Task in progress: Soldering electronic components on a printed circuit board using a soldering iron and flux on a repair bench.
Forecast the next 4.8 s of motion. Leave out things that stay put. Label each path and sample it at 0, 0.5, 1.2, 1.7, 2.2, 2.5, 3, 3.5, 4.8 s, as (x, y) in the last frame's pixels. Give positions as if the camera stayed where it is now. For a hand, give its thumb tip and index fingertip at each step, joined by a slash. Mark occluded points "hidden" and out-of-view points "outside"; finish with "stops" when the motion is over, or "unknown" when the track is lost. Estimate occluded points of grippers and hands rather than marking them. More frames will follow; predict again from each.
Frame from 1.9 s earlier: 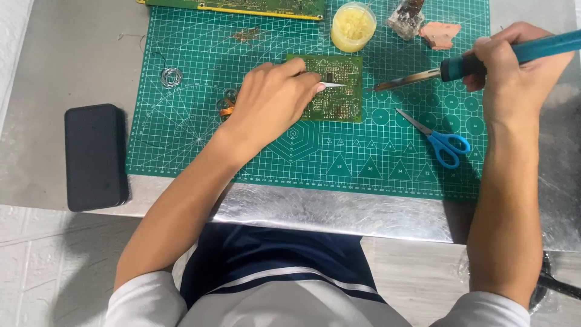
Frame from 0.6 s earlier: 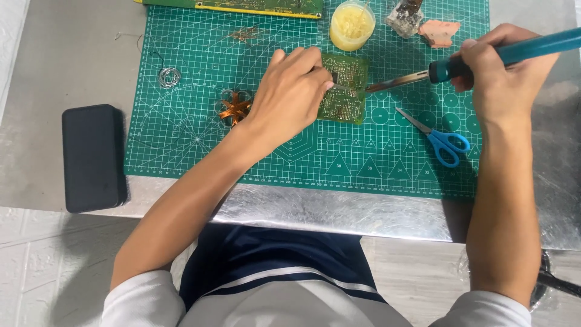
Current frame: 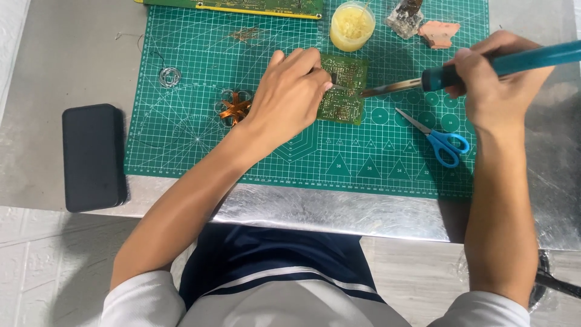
teal soldering iron: (470, 71) (465, 69) (467, 70) (469, 69) (469, 70) (471, 69) (471, 71) (473, 72) (479, 63)
left hand: (326, 82)/(319, 89) (325, 83)/(317, 89) (325, 83)/(320, 87) (323, 81)/(318, 88) (333, 89)/(330, 88) (332, 84)/(328, 88) (330, 83)/(326, 89) (330, 85)/(328, 89) (322, 89)/(320, 93)
right hand: (461, 47)/(465, 61) (456, 47)/(461, 60) (457, 48)/(461, 60) (458, 46)/(464, 63) (457, 45)/(461, 65) (460, 47)/(465, 64) (459, 48)/(464, 65) (460, 48)/(467, 65) (472, 40)/(476, 64)

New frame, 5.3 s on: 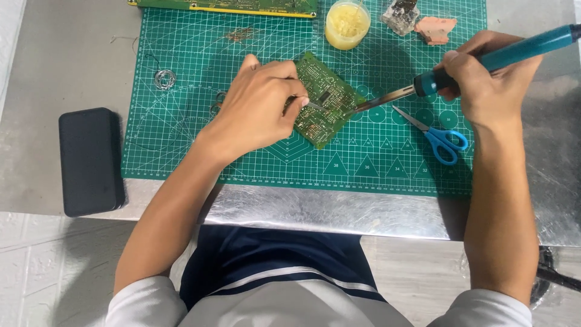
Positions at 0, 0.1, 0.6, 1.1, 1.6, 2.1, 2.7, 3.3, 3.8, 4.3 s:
teal soldering iron: (460, 71) (458, 74) (455, 75) (448, 77) (447, 77) (441, 76) (439, 79) (435, 82) (433, 83) (426, 87)
small green circuit board: (314, 100) (309, 101) (293, 100) stops
metal tweezers: (308, 102) (304, 104) (267, 102) (289, 120) (291, 123) (300, 123) stops
left hand: (301, 101)/(304, 103) (298, 102)/(299, 105) (260, 98)/(261, 105) (285, 123)/(277, 125) (286, 128)/(278, 132) (297, 128)/(283, 132) (301, 125)/(291, 130) (299, 124)/(289, 132) (298, 123)/(286, 132) (298, 122)/(280, 136)
right hand: (450, 49)/(451, 64) (447, 49)/(449, 70) (445, 51)/(447, 68) (437, 54)/(440, 68) (437, 56)/(438, 69) (425, 59)/(427, 74) (423, 64)/(425, 75) (418, 67)/(422, 75) (414, 70)/(420, 80) (408, 74)/(411, 86)

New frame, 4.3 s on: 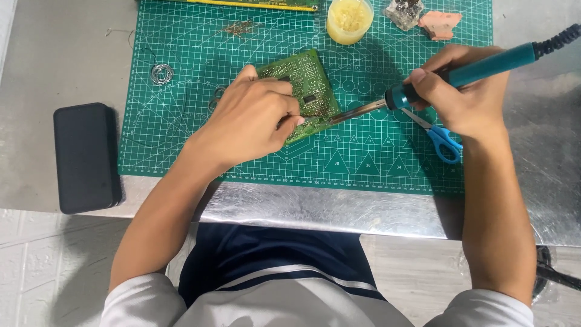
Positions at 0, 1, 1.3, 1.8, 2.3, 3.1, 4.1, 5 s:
teal soldering iron: (431, 83) (442, 81) (442, 81) (438, 93) (438, 93) (450, 82) (425, 83) (424, 82)
metal tweezers: (304, 117) (304, 117) (304, 116) (302, 116) (301, 107) (279, 101) (284, 105) (287, 105)
left hand: (299, 119)/(280, 132) (299, 116)/(285, 128) (299, 117)/(286, 129) (298, 118)/(285, 129) (297, 109)/(290, 118) (279, 107)/(269, 112) (282, 112)/(275, 111) (285, 111)/(277, 112)
right hand: (413, 70)/(415, 82) (425, 65)/(428, 78) (424, 65)/(428, 79) (416, 80)/(421, 89) (416, 79)/(420, 89) (433, 67)/(432, 75) (405, 73)/(406, 77) (405, 73)/(405, 77)

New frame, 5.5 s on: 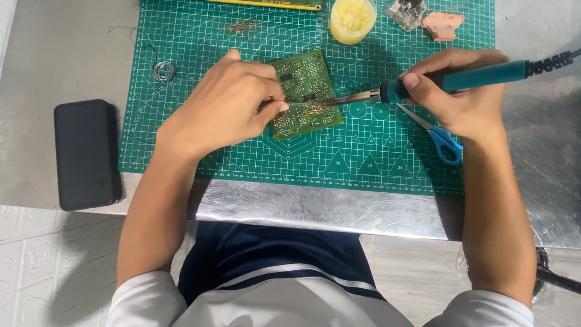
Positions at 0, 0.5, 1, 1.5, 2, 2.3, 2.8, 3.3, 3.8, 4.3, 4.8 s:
teal soldering iron: (427, 84) (426, 84) (453, 77) (462, 74) (463, 74) (464, 76) (457, 78) (457, 79) (451, 77) (437, 78) (425, 80)
metal tweezers: (287, 104) (280, 96) (209, 38) (199, 35) (191, 20) (264, 70) (293, 98) (295, 96) (296, 90) (293, 85) (292, 83)
left hand: (285, 107)/(274, 116) (282, 99)/(276, 102) (207, 38)/(194, 44) (200, 37)/(191, 34) (192, 21)/(185, 16) (262, 77)/(267, 71) (285, 101)/(292, 97) (288, 99)/(292, 91) (289, 86)/(274, 93) (287, 82)/(267, 94) (285, 80)/(268, 91)
right hand: (407, 75)/(408, 78) (406, 75)/(408, 78) (435, 62)/(432, 68) (446, 59)/(448, 63) (447, 57)/(446, 63) (452, 55)/(449, 64) (442, 61)/(440, 66) (441, 61)/(440, 69) (432, 63)/(428, 68) (417, 67)/(414, 70) (405, 72)/(404, 71)

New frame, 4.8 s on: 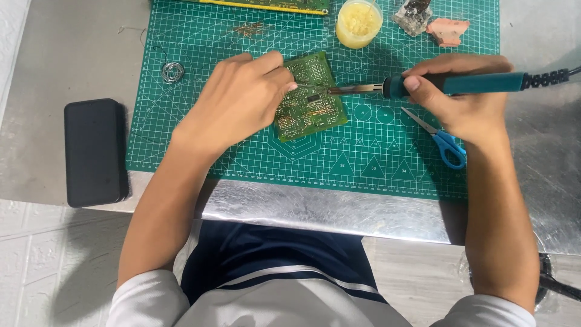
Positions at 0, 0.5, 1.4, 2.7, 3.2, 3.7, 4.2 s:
teal soldering iron: (429, 84) (437, 85) (446, 80) (437, 81) (439, 79) (442, 78) (444, 78)
metal tweezers: (298, 85) (254, 37) (211, 32) (306, 98) (312, 100) (315, 100) (316, 97)
left hand: (291, 83)/(273, 92) (230, 31)/(244, 47) (202, 30)/(200, 36) (300, 101)/(290, 104) (304, 104)/(294, 109) (283, 98)/(286, 114) (307, 102)/(310, 95)
right hand: (409, 76)/(408, 76) (416, 72)/(415, 77) (424, 69)/(425, 71) (418, 70)/(415, 73) (419, 68)/(418, 72) (424, 66)/(423, 69) (426, 66)/(426, 68)

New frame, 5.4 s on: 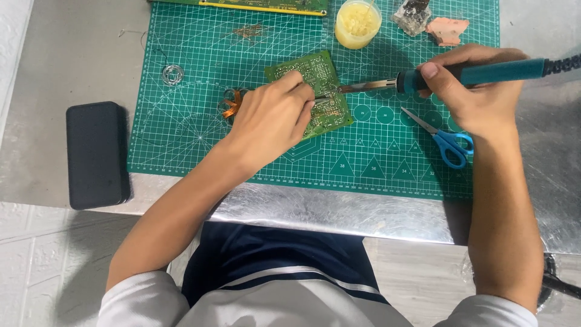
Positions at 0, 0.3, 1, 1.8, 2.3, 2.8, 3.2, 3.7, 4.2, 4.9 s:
teal soldering iron: (443, 77) (447, 73) (443, 72) (457, 71) (450, 75) (445, 76) (447, 75) (450, 75) (448, 76) (454, 74)
left hand: (309, 100)/(304, 106) (301, 100)/(298, 110) (291, 104)/(298, 110) (293, 95)/(297, 112) (289, 96)/(289, 112) (291, 95)/(287, 114) (292, 96)/(288, 113) (294, 94)/(286, 113) (297, 93)/(288, 111) (249, 43)/(247, 61)
right hand: (425, 65)/(425, 66) (429, 56)/(431, 64) (429, 56)/(427, 64) (447, 54)/(447, 59) (439, 56)/(436, 66) (433, 59)/(430, 70) (435, 59)/(431, 68) (438, 57)/(434, 67) (434, 57)/(428, 69) (440, 55)/(434, 64)

